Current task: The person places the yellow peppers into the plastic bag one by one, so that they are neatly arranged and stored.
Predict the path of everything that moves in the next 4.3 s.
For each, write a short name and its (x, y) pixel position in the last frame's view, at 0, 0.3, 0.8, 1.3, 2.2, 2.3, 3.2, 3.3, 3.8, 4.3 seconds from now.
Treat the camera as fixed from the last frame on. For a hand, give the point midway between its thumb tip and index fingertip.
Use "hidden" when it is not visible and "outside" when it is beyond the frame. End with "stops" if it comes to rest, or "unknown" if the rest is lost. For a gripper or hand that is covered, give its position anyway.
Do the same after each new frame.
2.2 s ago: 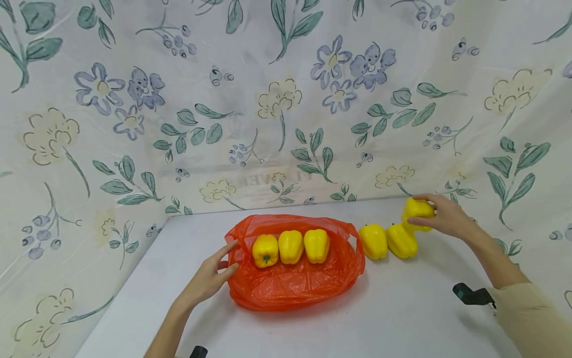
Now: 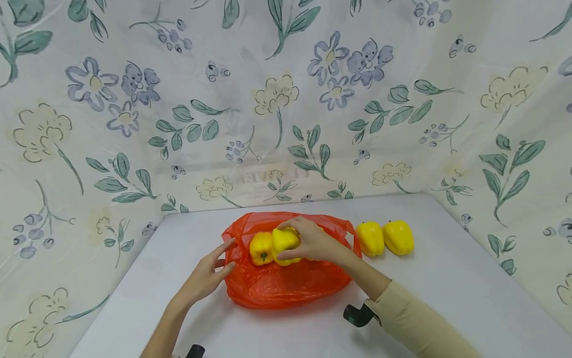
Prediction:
yellow bell pepper: (286, 245) (272, 255) (264, 269) (263, 275) (266, 279) stops
right hand: (271, 244) (257, 252) (250, 266) (248, 275) (263, 267) (271, 260) (356, 225) (365, 225) (387, 229) (388, 234)

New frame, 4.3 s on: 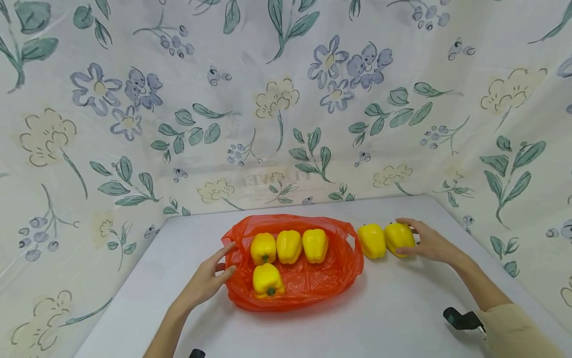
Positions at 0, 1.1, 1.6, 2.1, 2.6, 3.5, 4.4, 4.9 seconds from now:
yellow bell pepper: (400, 240) (401, 237) (401, 226) (387, 215) (364, 214) (321, 235) (297, 267) (293, 271)
right hand: (389, 236) (392, 235) (393, 225) (379, 214) (357, 213) (312, 235) (288, 266) (283, 270)

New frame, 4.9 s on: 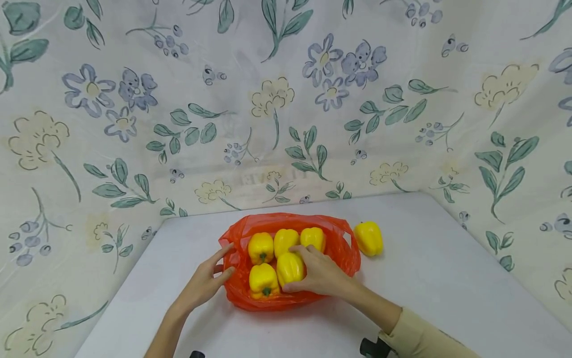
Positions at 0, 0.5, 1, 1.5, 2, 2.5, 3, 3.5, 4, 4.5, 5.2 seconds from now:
yellow bell pepper: (368, 238) (368, 238) (368, 238) (368, 238) (368, 238) (368, 238) (367, 235) (366, 234) (366, 233) (365, 229) (363, 215)
right hand: (280, 269) (280, 273) (286, 269) (313, 243) (346, 223) (358, 228) (358, 232) (360, 234) (360, 233) (360, 229) (357, 215)

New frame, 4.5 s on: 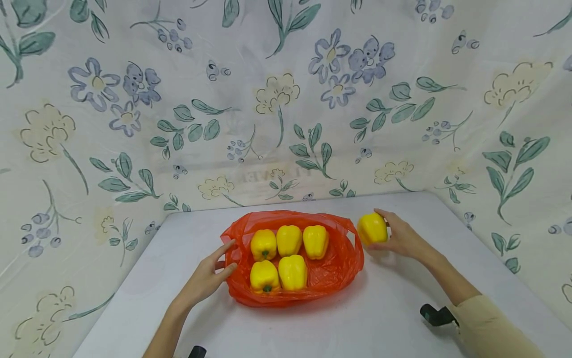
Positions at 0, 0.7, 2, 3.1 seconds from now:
yellow bell pepper: (372, 230) (371, 216) (329, 239) (320, 260)
right hand: (366, 229) (364, 216) (320, 240) (312, 261)

